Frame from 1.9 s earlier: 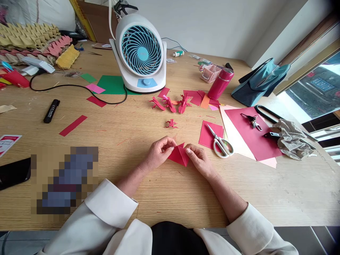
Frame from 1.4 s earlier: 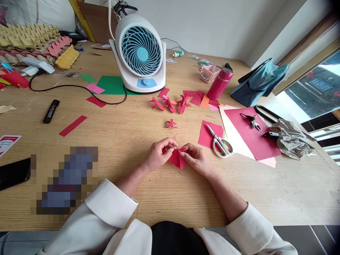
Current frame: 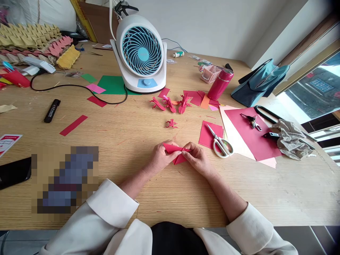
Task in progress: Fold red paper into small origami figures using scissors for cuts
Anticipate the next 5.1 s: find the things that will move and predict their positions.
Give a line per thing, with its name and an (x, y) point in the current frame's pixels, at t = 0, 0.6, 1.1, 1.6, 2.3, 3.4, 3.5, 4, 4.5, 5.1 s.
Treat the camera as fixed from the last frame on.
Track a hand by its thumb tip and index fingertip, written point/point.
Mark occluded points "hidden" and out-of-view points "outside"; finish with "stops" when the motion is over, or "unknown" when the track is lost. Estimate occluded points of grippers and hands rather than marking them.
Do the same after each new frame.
partly folded red origami paper: (177, 152) (177, 153) (176, 153) (176, 151) (175, 153) (180, 159) stops
left hand: (180, 151)/(179, 153) (175, 144)/(173, 148) (168, 138)/(173, 145) (181, 151)/(177, 144) (180, 152)/(180, 152) (179, 152)/(180, 155) (179, 153)/(181, 155) (183, 153)/(184, 153) (180, 152)/(179, 152) (178, 154)/(184, 154)

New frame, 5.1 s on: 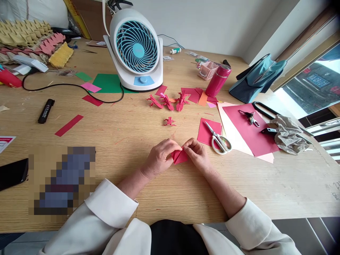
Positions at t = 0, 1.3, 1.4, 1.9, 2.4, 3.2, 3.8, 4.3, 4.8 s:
partly folded red origami paper: (180, 156) (179, 157) (180, 157) (181, 157) (177, 152) (180, 152) (178, 152) (177, 151) (175, 151)
left hand: (176, 152)/(182, 152) (181, 150)/(179, 153) (181, 150)/(179, 153) (180, 151)/(178, 153) (178, 147)/(175, 150) (179, 149)/(177, 151) (177, 146)/(173, 150) (176, 144)/(173, 148) (175, 142)/(171, 147)
right hand: (183, 146)/(186, 149) (183, 148)/(183, 151) (183, 149)/(183, 151) (183, 148)/(182, 151) (179, 151)/(181, 150) (175, 155)/(178, 157) (173, 157)/(181, 160) (174, 157)/(179, 160) (178, 153)/(180, 159)

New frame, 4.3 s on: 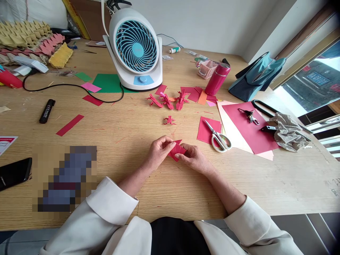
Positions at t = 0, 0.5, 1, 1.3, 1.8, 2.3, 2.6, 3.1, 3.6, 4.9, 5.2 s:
partly folded red origami paper: (177, 149) (175, 149) (177, 149) (178, 150) (177, 150) (177, 156) (179, 153) (179, 157) (181, 158) (188, 153) (188, 153)
left hand: (176, 143)/(173, 147) (175, 140)/(172, 145) (176, 141)/(173, 148) (177, 142)/(173, 148) (175, 144)/(172, 148) (178, 147)/(175, 150) (179, 146)/(176, 151) (179, 148)/(175, 153) (181, 149)/(176, 154) (183, 157)/(189, 149) (182, 158)/(189, 150)
right hand: (175, 155)/(179, 158) (178, 151)/(180, 157) (175, 153)/(180, 157) (174, 154)/(182, 158) (174, 156)/(181, 159) (174, 153)/(179, 157) (177, 149)/(181, 154) (180, 146)/(182, 150) (180, 146)/(183, 151) (188, 140)/(191, 147) (188, 141)/(191, 147)

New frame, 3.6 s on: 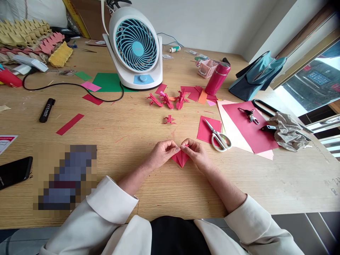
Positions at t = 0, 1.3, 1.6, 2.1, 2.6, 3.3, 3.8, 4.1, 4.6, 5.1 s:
partly folded red origami paper: (181, 157) (188, 152) (188, 152) (186, 154) (185, 157) (184, 162) (185, 165) (185, 166) (185, 168) (184, 165)
left hand: (181, 148)/(176, 153) (183, 156)/(189, 148) (182, 157)/(189, 149) (177, 151)/(185, 149) (181, 153)/(187, 153) (185, 157)/(188, 158) (188, 162)/(190, 162) (189, 163)/(190, 164) (187, 164)/(190, 167) (192, 173)/(192, 162)
right hand: (180, 145)/(183, 150) (188, 140)/(191, 147) (188, 140)/(191, 146) (185, 141)/(189, 148) (182, 143)/(186, 150) (179, 145)/(184, 152) (178, 146)/(184, 153) (178, 148)/(184, 153) (177, 148)/(183, 154) (181, 144)/(186, 150)

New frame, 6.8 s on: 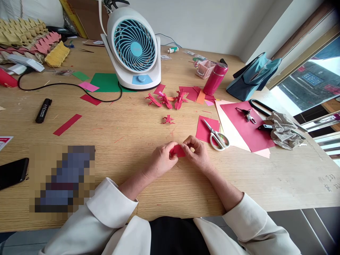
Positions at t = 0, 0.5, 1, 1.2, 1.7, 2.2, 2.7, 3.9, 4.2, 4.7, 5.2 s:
partly folded red origami paper: (178, 150) (179, 150) (178, 151) (179, 152) (179, 153) (178, 154) (177, 143) (176, 143) (176, 143) (177, 145) (177, 146)
left hand: (173, 155)/(178, 151) (176, 155)/(181, 146) (173, 156)/(179, 147) (177, 159)/(182, 145) (183, 153)/(178, 154) (180, 153)/(173, 155) (178, 145)/(178, 142) (177, 145)/(177, 145) (177, 145)/(175, 147) (177, 145)/(175, 148) (175, 142)/(168, 152)
right hand: (181, 144)/(185, 149) (180, 145)/(182, 146) (179, 144)/(182, 148) (180, 144)/(182, 147) (180, 145)/(183, 147) (179, 146)/(180, 148) (177, 147)/(180, 153) (175, 151)/(178, 153) (173, 152)/(177, 153) (173, 153)/(175, 154) (174, 152)/(180, 155)

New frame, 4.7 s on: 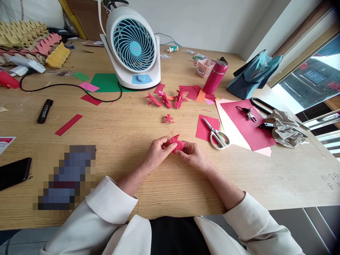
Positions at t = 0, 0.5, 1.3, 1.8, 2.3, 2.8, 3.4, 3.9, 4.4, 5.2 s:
partly folded red origami paper: (177, 144) (177, 145) (175, 147) (177, 146) (178, 144) (180, 141) (181, 139) (182, 139) (183, 138) (179, 140)
left hand: (177, 144)/(175, 147) (175, 141)/(168, 151) (173, 140)/(167, 150) (173, 140)/(168, 151) (174, 141)/(169, 151) (175, 142)/(170, 152) stops
right hand: (172, 152)/(175, 153) (174, 151)/(180, 154) (173, 153)/(180, 155) (174, 152)/(180, 154) (176, 149)/(179, 151) (178, 146)/(179, 148) (179, 145)/(180, 146) (180, 143)/(182, 147) (182, 142)/(183, 145) (179, 146)/(179, 147)

